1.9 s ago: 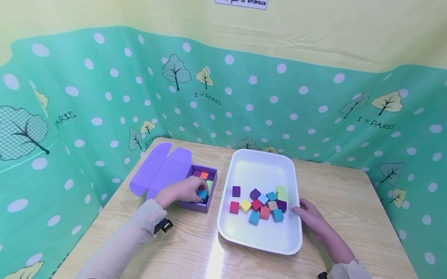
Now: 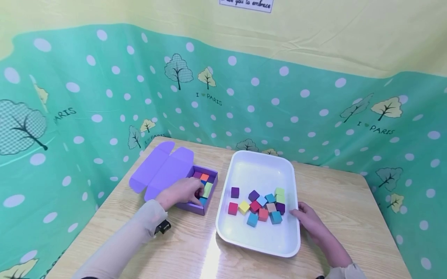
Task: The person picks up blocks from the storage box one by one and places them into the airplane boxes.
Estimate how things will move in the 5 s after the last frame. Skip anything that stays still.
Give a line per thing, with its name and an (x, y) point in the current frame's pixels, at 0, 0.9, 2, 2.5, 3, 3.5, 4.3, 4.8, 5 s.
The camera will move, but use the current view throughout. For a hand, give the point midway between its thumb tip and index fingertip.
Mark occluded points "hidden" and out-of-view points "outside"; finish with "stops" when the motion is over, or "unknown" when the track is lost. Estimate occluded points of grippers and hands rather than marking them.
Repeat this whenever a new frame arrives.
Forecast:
dark purple block: (235, 192) (235, 192) hidden (250, 189) (246, 181) (205, 174) (191, 185) (191, 192) (192, 193)
left hand: (198, 203) (222, 186) (239, 192) (245, 195) (244, 187) (206, 180) (188, 189) (187, 196) (190, 197)

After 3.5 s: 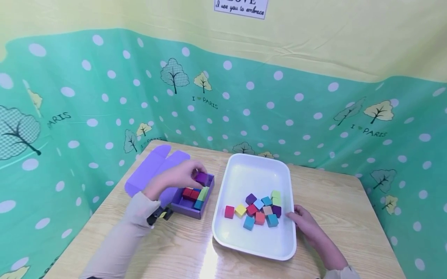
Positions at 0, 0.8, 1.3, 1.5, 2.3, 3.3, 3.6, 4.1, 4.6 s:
dark purple block: (201, 177) (187, 189) (187, 195) (189, 197) (190, 199) (191, 202) (191, 202) stops
left hand: (202, 184) (184, 193) (184, 200) (186, 201) (188, 203) (187, 203) (187, 204) (188, 206) (215, 188)

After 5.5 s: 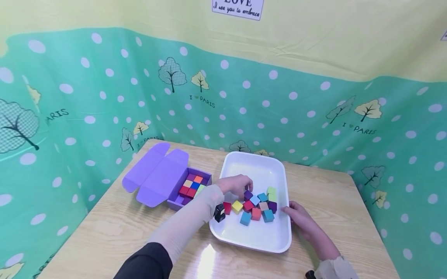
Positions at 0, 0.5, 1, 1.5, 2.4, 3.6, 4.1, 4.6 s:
dark purple block: (248, 195) (248, 192) (228, 179) (183, 178) (177, 191) (180, 195) stops
left hand: (245, 198) (243, 196) (224, 183) (182, 183) (174, 196) (175, 197) (177, 199) (179, 199)

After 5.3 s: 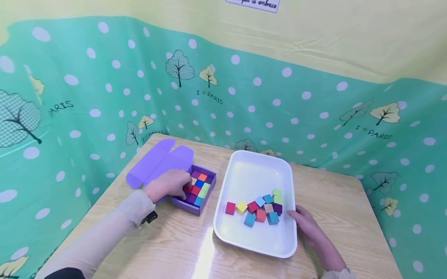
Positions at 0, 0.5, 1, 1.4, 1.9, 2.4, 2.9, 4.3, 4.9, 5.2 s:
light green block: (277, 192) (277, 192) (277, 192) (280, 193) (279, 192) (264, 177) (224, 162) (208, 175) stops
left hand: (185, 194) (242, 186) (275, 190) (278, 193) (278, 195) (263, 180) (222, 166) (205, 177) stops

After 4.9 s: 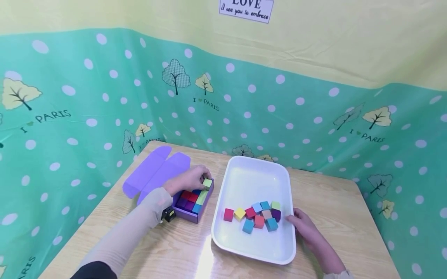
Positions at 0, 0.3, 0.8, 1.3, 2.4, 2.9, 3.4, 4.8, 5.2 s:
yellow block: (240, 213) (240, 213) (240, 213) (240, 213) (244, 213) (244, 203) (221, 177) (200, 178) (200, 179)
left hand: (205, 185) (205, 184) (220, 193) (244, 211) (242, 216) (242, 208) (220, 183) (197, 180) (197, 180)

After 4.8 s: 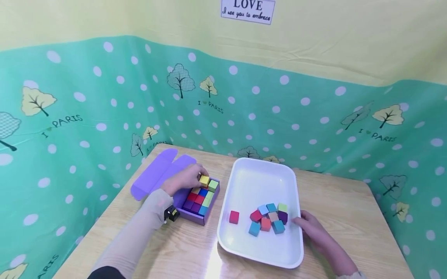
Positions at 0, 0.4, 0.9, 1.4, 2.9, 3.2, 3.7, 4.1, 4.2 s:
teal block: (271, 208) (271, 208) (271, 208) (271, 208) (271, 206) (271, 203) (275, 192) (260, 179) (251, 175)
left hand: (202, 183) (202, 183) (203, 183) (205, 179) (271, 209) (268, 207) (274, 195) (258, 181) (249, 178)

